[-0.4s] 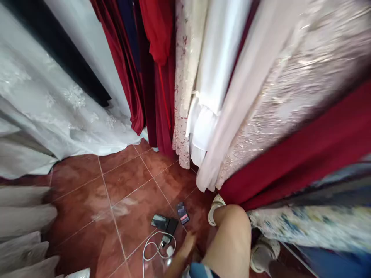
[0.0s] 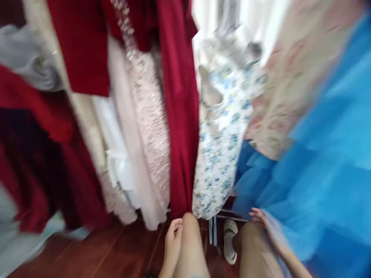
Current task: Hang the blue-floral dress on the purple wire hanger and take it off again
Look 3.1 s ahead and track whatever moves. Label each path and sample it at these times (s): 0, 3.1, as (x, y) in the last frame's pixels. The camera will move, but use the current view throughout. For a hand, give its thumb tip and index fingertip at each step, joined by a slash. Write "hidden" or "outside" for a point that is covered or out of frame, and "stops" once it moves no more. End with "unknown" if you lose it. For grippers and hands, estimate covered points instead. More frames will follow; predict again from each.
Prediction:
blue-floral white dress: (221, 135) (207, 174)
left hand: (183, 225)/(183, 222) (175, 149)/(176, 150)
right hand: (259, 211)/(253, 212) (250, 135)/(247, 133)

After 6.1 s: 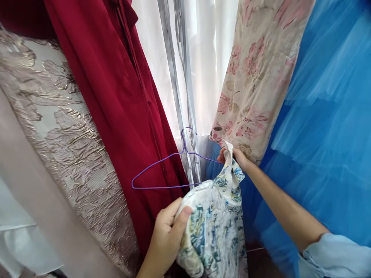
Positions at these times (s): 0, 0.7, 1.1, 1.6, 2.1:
blue-floral white dress: (216, 228) (195, 215) (194, 208) (201, 207) (199, 204)
purple wire hanger: (184, 164) (186, 159) (186, 156) stops
left hand: (191, 209)/(190, 218) (132, 201)/(136, 201) (139, 168)/(144, 166) (141, 177)/(143, 177) (142, 173)/(147, 172)
right hand: (221, 151)/(216, 154) (212, 161)/(213, 167) (213, 163)/(213, 169) (214, 164)/(213, 172) (214, 164)/(213, 174)

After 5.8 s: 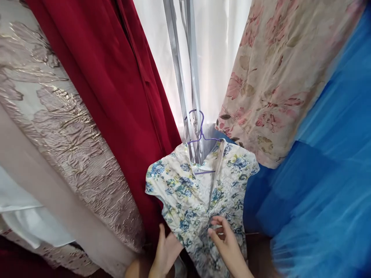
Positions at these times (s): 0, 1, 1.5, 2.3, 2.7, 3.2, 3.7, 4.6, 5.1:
blue-floral white dress: (203, 205) (193, 201) (201, 196) (199, 195) (197, 197) (200, 197) (204, 198) (223, 198) (226, 197)
left hand: (165, 228)/(186, 221) (182, 236)/(178, 231) (210, 228)/(211, 225) (212, 230)/(214, 234) (207, 237)/(206, 245) (202, 217)/(203, 215) (202, 153)/(203, 154) (191, 191)/(194, 193) (249, 214)/(253, 219)
right hand: (210, 228)/(212, 221) (208, 221)/(212, 227) (215, 226)/(219, 233) (214, 215)/(214, 228) (199, 164)/(194, 170) (208, 161)/(203, 168) (206, 166)/(206, 177) (215, 211)/(219, 222) unknown

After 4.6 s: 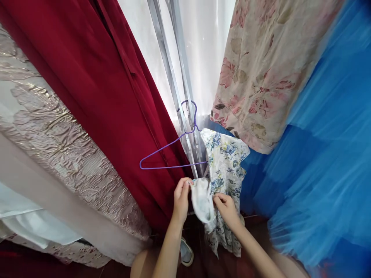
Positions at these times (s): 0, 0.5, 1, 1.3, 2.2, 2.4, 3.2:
blue-floral white dress: (220, 185) (224, 184) (231, 200) (232, 258) (242, 224) (220, 216) (184, 203)
left hand: (190, 181)/(193, 183) (246, 197)/(249, 202) (236, 215)/(240, 219) (229, 209)/(235, 212) (190, 237)/(187, 229) (174, 206)/(167, 215) (125, 176)/(138, 175)

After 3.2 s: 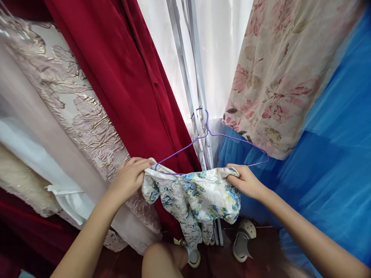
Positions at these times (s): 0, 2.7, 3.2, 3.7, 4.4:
blue-floral white dress: (194, 199) hidden hidden (200, 194) (198, 189)
purple wire hanger: (209, 147) hidden hidden (194, 145) (194, 145)
right hand: (230, 177)/(233, 181) (234, 242)/(221, 221) unknown

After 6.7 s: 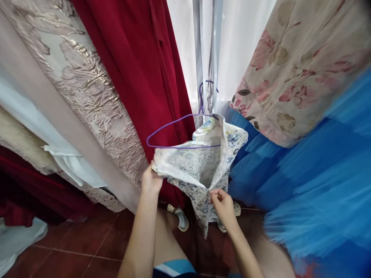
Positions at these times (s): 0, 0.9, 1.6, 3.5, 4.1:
blue-floral white dress: (202, 170) (238, 206) (178, 183) (203, 173) (186, 189)
purple wire hanger: (199, 125) (199, 125) (199, 125) (200, 120) (166, 143)
left hand: (155, 159)/(157, 161) (186, 210)/(189, 209) (131, 139)/(140, 140) (165, 135)/(166, 133) unknown
right hand: (210, 192)/(210, 196) (268, 173)/(268, 174) (224, 160)/(230, 164) (256, 134)/(241, 140) (187, 255)/(177, 189)

